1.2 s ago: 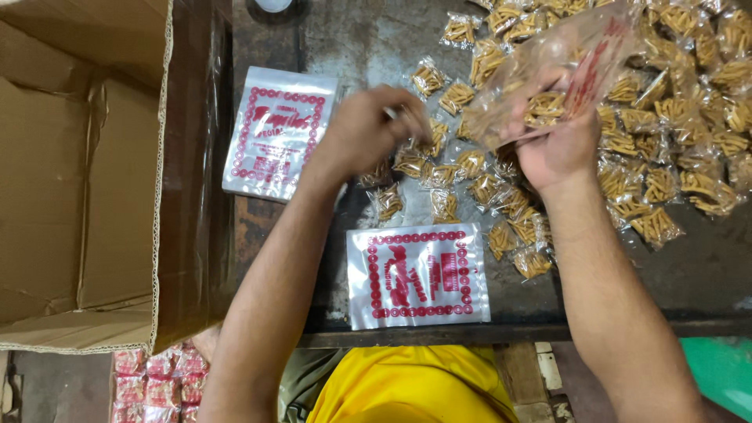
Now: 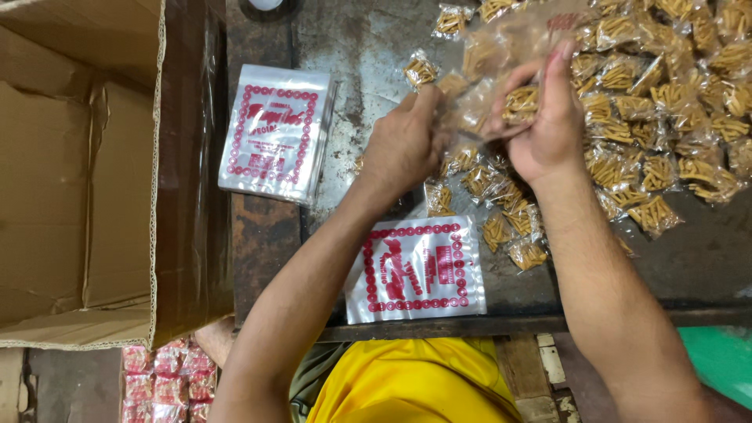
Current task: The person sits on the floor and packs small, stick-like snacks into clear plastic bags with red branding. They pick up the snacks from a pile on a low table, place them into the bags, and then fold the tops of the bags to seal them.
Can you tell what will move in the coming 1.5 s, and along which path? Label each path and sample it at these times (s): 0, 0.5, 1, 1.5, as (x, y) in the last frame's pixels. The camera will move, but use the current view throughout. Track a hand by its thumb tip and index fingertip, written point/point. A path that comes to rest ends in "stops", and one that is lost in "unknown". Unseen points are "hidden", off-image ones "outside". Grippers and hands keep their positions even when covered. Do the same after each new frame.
clear plastic bag with red branding, holding snacks: (519, 71) (490, 84) (452, 96) (479, 88)
small packet of stick snacks: (438, 197) (438, 197) (448, 208) (478, 292)
small packet of stick snacks: (360, 165) (360, 165) (360, 165) (375, 167)
left hand: (443, 139)/(438, 118) (421, 165)/(420, 152) (445, 191)/(458, 170) (378, 179)/(384, 161)
right hand: (570, 54)/(514, 94) (551, 62)/(497, 106) (488, 82)/(445, 96) (538, 64)/(490, 89)

